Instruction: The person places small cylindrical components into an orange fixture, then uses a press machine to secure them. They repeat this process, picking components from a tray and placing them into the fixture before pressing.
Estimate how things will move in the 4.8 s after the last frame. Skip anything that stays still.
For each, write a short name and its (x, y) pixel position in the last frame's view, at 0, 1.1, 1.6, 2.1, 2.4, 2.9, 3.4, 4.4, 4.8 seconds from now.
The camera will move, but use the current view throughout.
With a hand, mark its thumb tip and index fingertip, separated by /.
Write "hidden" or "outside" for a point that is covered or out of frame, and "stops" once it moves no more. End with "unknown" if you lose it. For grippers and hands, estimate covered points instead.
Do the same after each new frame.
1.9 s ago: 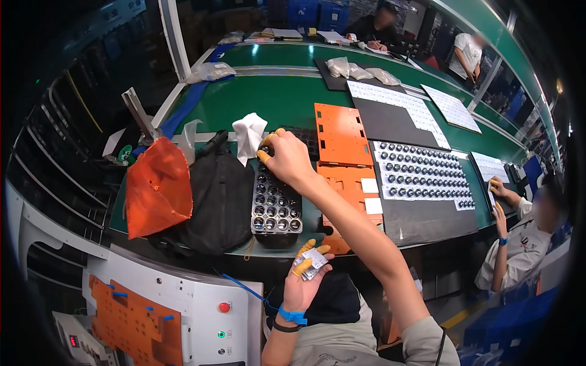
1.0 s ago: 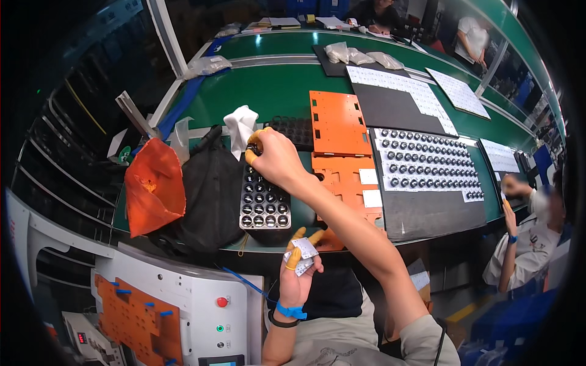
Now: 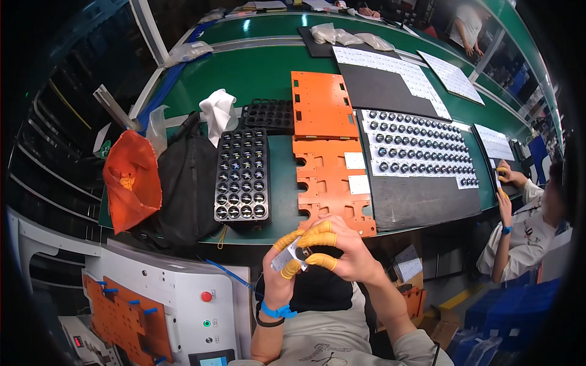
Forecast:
black plastic cell tray: (242, 174) (242, 174) (242, 174) (242, 174) (242, 174) (242, 174) (236, 171) (279, 80) (257, 71)
white square circuit board: (295, 253) (340, 233) (365, 210) (361, 213) (361, 208) (361, 209) (363, 209) stops
stack of white circuit boards: (282, 261) (319, 244) (309, 234) (312, 236) (347, 236) (356, 238) (360, 232) (364, 237) (366, 238)
small black cylindrical component: (303, 253) (348, 233) hidden hidden hidden hidden hidden hidden hidden
left hand: (294, 260)/(298, 231) (350, 241)/(333, 217) (331, 225)/(321, 206) (333, 227)/(326, 211) (349, 232)/(352, 212) (350, 239)/(352, 226) (356, 235)/(359, 215) (368, 233)/(364, 221) (364, 239)/(362, 228)
right hand: (308, 264)/(302, 244) (349, 245)/(356, 228) (368, 210)/(372, 222) (363, 214)/(380, 228) (362, 210)/(375, 221) (376, 211)/(377, 218) (216, 176)/(246, 136) (264, 80)/(300, 56) (256, 97)/(268, 43)

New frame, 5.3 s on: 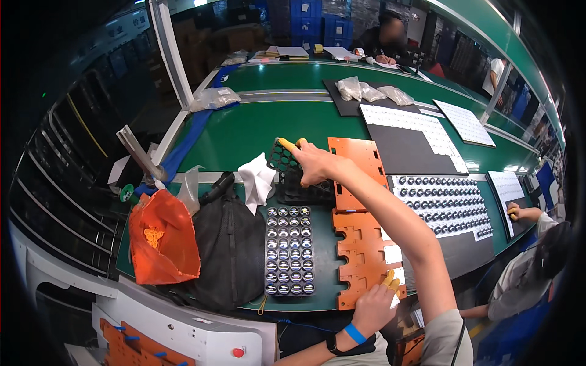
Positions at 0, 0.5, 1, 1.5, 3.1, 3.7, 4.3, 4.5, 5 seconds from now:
black plastic cell tray: (291, 163) (302, 184) (310, 182) stops
white square circuit board: hidden hidden hidden (325, 323) (330, 325) (340, 327) (343, 325) (342, 327) (339, 321)
stack of white circuit boards: (394, 300) (393, 301) (350, 314) (328, 332) (321, 333) (328, 335) stops
small black cylindrical component: hidden hidden (308, 286) (305, 283) (340, 324) (350, 323) (353, 322) (353, 323) (349, 320)
left hand: (392, 302)/(391, 290) (390, 303)/(392, 286) (370, 309)/(369, 294) (321, 324)/(334, 305) (349, 329)/(330, 313) (350, 329)/(342, 315) (352, 327)/(341, 314) (351, 328)/(340, 316) (352, 326)/(333, 314)
right hand: (306, 185)/(293, 148) (320, 198)/(302, 162) (325, 259)/(332, 250) (313, 285)/(320, 279) (346, 330)/(339, 317) (355, 328)/(348, 316) (358, 326)/(353, 314) (359, 327)/(354, 316) (351, 328)/(351, 310)

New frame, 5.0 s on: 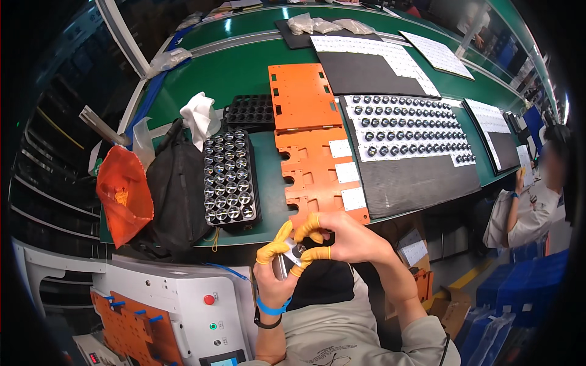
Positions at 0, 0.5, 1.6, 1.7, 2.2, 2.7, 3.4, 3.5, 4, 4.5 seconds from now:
white square circuit board: (293, 253) (293, 241) (308, 251) (312, 251) (302, 237) (296, 213) (296, 210) stops
stack of white circuit boards: (281, 265) (279, 253) hidden hidden (287, 251) (281, 230) hidden hidden hidden hidden
small black cylindrical component: (299, 249) (297, 237) (308, 246) (311, 246) hidden hidden hidden hidden hidden hidden
left hand: (311, 260)/(285, 244) (296, 243)/(282, 226) (297, 249)/(312, 228) (303, 248)/(311, 223) (308, 235)/(296, 222) (290, 213)/(283, 214) (290, 210)/(282, 215) (290, 210)/(283, 215) (290, 212)/(282, 214) (287, 232)/(279, 224)
right hand: (305, 260)/(302, 239) (315, 251)/(300, 232) (316, 254)/(311, 236) (317, 251)/(315, 232) (317, 240)/(307, 218) (320, 230)/(317, 205) (319, 231)/(317, 209) (319, 231)/(317, 209) (314, 233)/(307, 211) (306, 219)/(305, 206)

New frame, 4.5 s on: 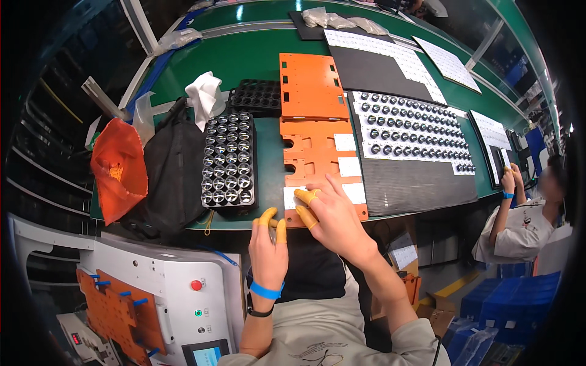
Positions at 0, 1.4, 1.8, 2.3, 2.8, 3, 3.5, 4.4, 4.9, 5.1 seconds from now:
white square circuit board: hidden (268, 254) (268, 255) (279, 261) (280, 258) (281, 252) (322, 235) (296, 169) (287, 169) (286, 169)
small black cylindrical component: hidden (273, 241) (275, 252) (278, 257) (278, 253) (278, 248) (319, 231) hidden hidden hidden
left hand: (282, 223)/(274, 214) (251, 250)/(273, 231) (255, 253)/(275, 230) (260, 248)/(287, 246) (262, 243)/(288, 244) (262, 240)/(291, 238) (318, 246)/(306, 217) (287, 171)/(276, 173) (279, 170)/(268, 174) (278, 173)/(268, 174)
right hand: (302, 211)/(302, 197) (279, 251)/(277, 231) (284, 259)/(273, 241) (288, 260)/(273, 246) (300, 253)/(277, 242) (294, 257)/(279, 239) (320, 236)/(314, 215) (320, 225)/(321, 193) (317, 227)/(320, 192) (316, 229)/(319, 193)

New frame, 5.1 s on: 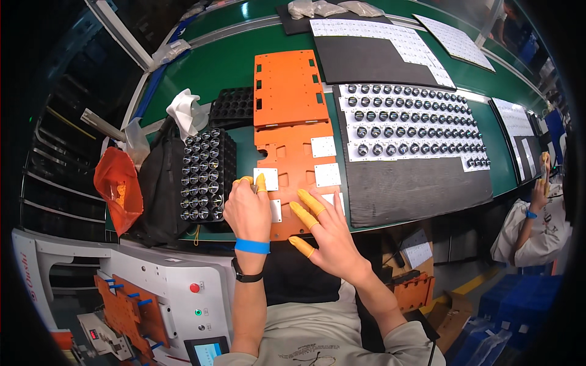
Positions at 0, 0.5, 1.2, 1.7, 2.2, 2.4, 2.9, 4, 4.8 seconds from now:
white square circuit board: hidden hidden hidden (236, 263) (235, 269) (238, 266) (210, 265) (219, 261) (230, 262)
small black cylindrical component: hidden hidden hidden hidden hidden hidden (219, 217) (232, 260) (237, 262)
left hand: (257, 183)/(250, 185) (260, 186)/(255, 187) (261, 188)/(251, 180) (262, 268)/(248, 228) (238, 281)/(245, 243) (244, 281)/(247, 242) (205, 283)/(213, 234) (236, 281)/(213, 248) (248, 272)/(226, 254)
right hand: (296, 241)/(295, 205) (294, 240)/(294, 206) (295, 234)/(297, 202) (255, 218)/(253, 195) (226, 189)/(234, 176) (225, 188)/(235, 177) (220, 227)/(220, 211) (239, 270)/(232, 249) (242, 272)/(233, 251)

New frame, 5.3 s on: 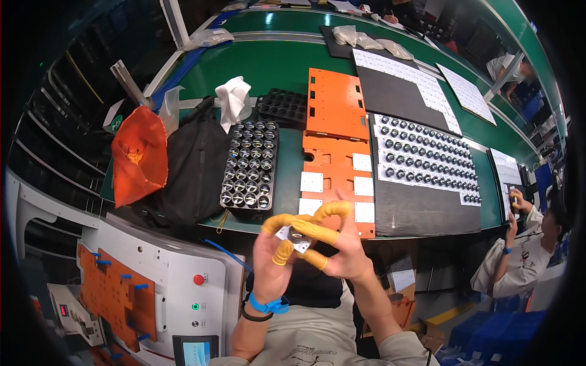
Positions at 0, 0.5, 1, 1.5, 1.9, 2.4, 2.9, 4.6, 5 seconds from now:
white square circuit board: (294, 240) (333, 227) (339, 204) (311, 158) (309, 156) (308, 157) (307, 159) (311, 157) (311, 157)
small black cylindrical component: (296, 235) (333, 221) hidden hidden hidden hidden hidden hidden hidden
left hand: (287, 243)/(291, 216) (343, 235)/(329, 205) (334, 202)/(325, 195) (299, 159)/(293, 159) (298, 157)/(293, 160) (297, 158)/(291, 163) (298, 160)/(292, 167) (336, 193)/(304, 166) (336, 192)/(304, 165)
right hand: (301, 253)/(296, 224) (333, 230)/(335, 209) (340, 216)/(350, 189) (337, 214)/(348, 188) (336, 216)/(346, 190) (335, 218)/(345, 193) (332, 219)/(340, 196) (356, 118)/(363, 111) (363, 103)/(369, 104)

